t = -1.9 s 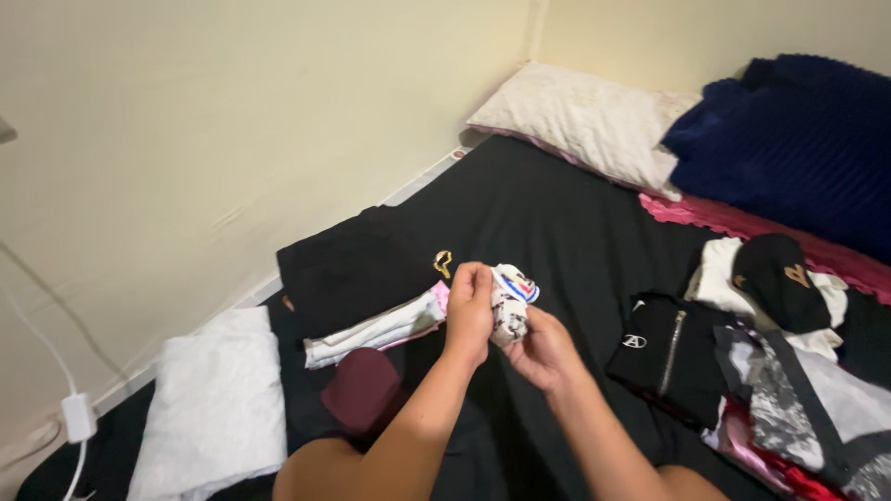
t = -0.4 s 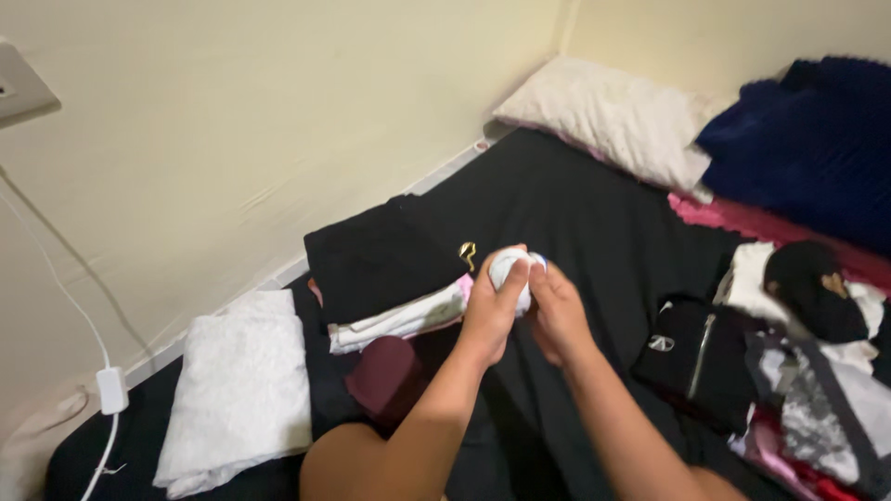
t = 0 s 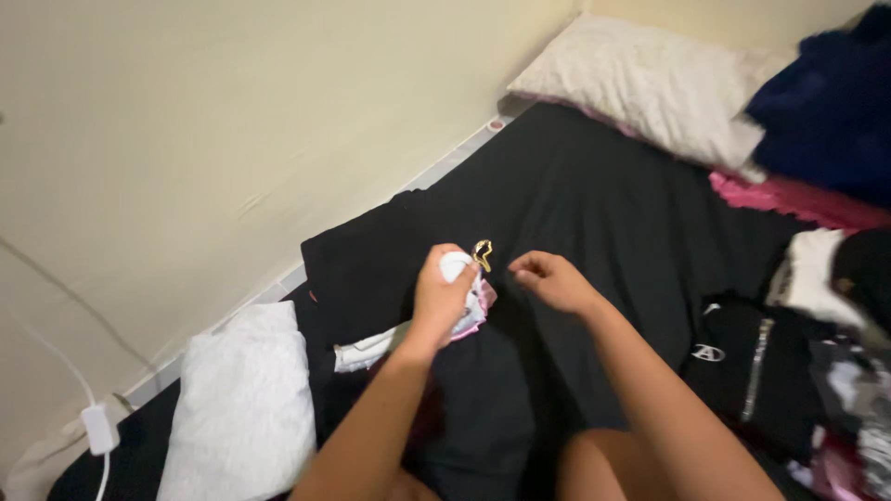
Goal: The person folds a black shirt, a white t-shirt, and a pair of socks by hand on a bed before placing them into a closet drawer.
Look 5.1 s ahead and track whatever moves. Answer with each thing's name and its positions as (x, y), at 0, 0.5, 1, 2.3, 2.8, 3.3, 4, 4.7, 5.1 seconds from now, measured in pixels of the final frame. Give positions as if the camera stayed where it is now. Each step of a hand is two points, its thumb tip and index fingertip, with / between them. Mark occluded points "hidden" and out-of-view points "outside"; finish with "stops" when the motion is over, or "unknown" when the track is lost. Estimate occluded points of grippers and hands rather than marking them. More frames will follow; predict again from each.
white patterned socks: (461, 278) (477, 173) (461, 77) hidden hidden hidden hidden hidden hidden
gold wristwatch: (482, 255) (477, 250) (481, 76) hidden hidden hidden hidden hidden hidden
left hand: (477, 265)/(467, 256) (495, 164)/(478, 162) (475, 57)/(459, 51) unknown
right hand: (519, 273)/(515, 269) (483, 262)/(473, 243) (485, 80)/(481, 53) unknown

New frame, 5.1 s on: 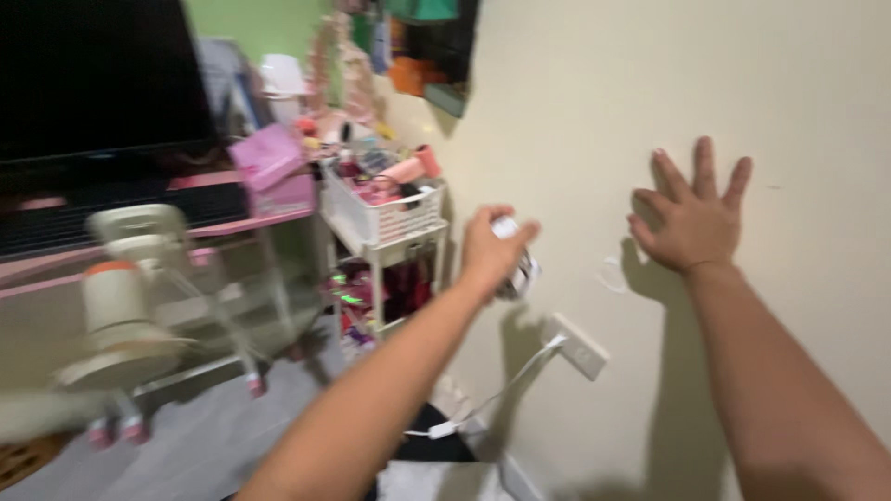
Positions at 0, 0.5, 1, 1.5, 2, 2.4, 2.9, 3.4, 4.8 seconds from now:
white patterned socks: (517, 264) (459, 433) outside outside outside outside outside outside outside
left hand: (534, 223)/(508, 211) (463, 383)/(466, 379) outside outside outside outside outside outside unknown
right hand: (635, 224)/(643, 198) (479, 444)/(472, 399) outside outside outside outside outside outside outside

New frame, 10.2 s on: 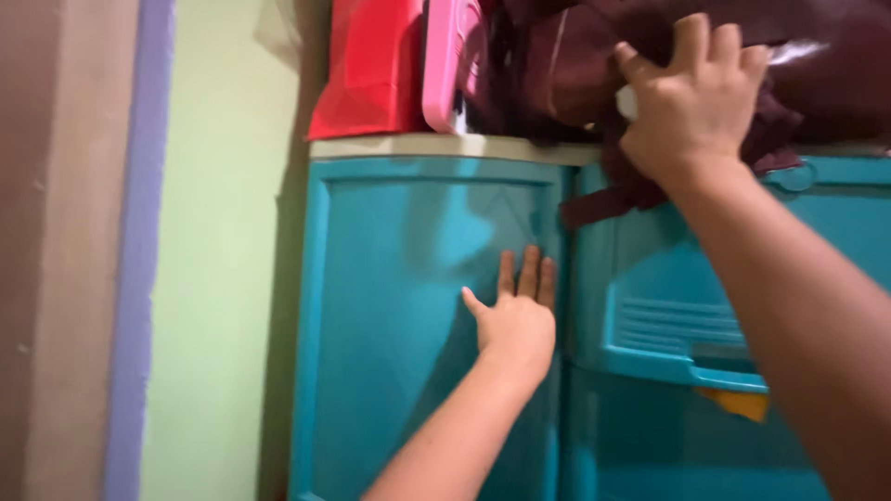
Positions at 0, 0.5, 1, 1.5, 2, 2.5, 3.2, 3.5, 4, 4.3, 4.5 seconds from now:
white patterned socks: (628, 103) (652, 226) outside outside outside outside outside outside outside outside outside
folded maroon bra: (654, 174) (668, 286) outside outside outside outside outside outside outside outside outside
teal closet door with cream handle: (432, 334) (420, 369) outside stops
brown leather bag: (703, 67) (726, 126) hidden hidden hidden hidden hidden hidden hidden hidden hidden
left hand: (533, 321)/(545, 260) (530, 381)/(534, 309) (555, 460)/(547, 425) outside outside outside outside outside outside outside outside
right hand: (666, 108)/(632, 59) (638, 245)/(613, 184) outside/(585, 449) outside outside outside outside outside outside outside outside

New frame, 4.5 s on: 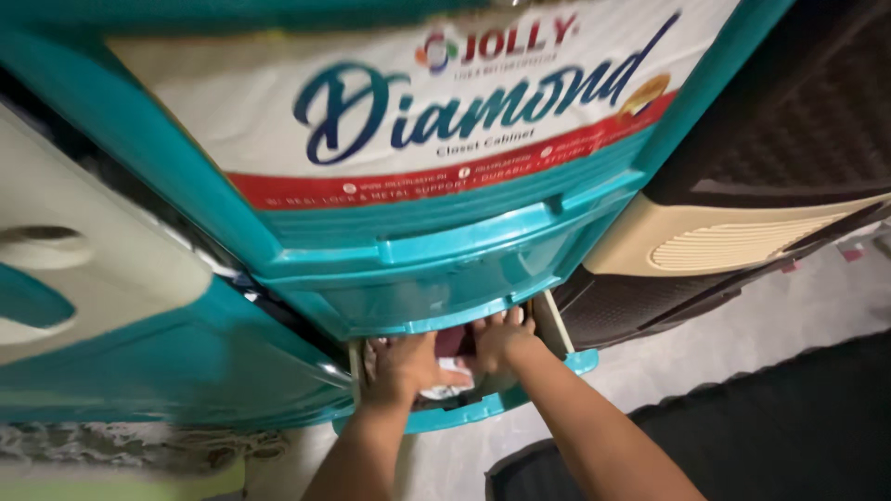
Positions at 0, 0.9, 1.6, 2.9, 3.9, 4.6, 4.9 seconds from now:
left hand: (464, 387)/(434, 307) (476, 358)/(473, 315) outside outside outside outside outside
right hand: (458, 367)/(473, 313) (480, 332)/(472, 322) outside outside outside outside outside

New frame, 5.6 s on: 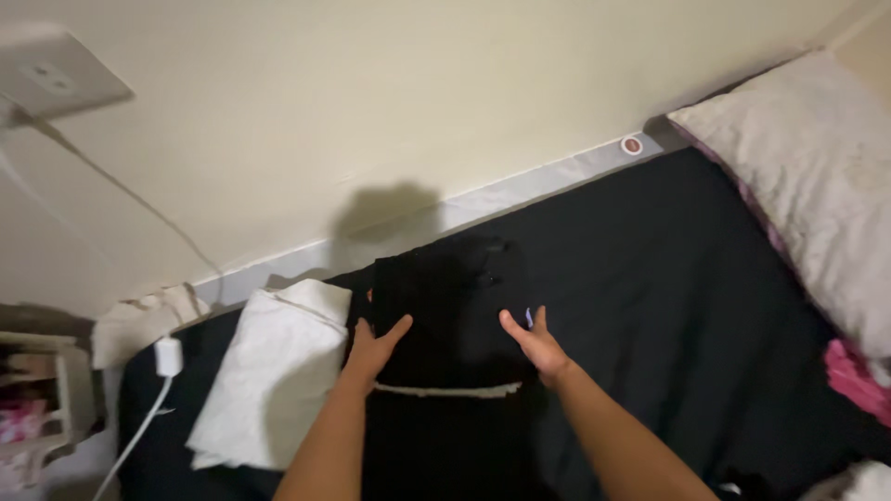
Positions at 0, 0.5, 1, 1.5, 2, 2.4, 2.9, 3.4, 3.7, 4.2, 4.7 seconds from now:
stack of folded clothes with black top: (448, 317) (453, 329) (564, 291) (758, 489) hidden hidden hidden hidden hidden hidden hidden
left hand: (408, 319)/(367, 315) (409, 334)/(413, 347) (515, 285)/(492, 279) outside/(698, 424) unknown
right hand: (504, 313)/(544, 312) (519, 316)/(493, 333) (715, 300)/(651, 304) outside unknown

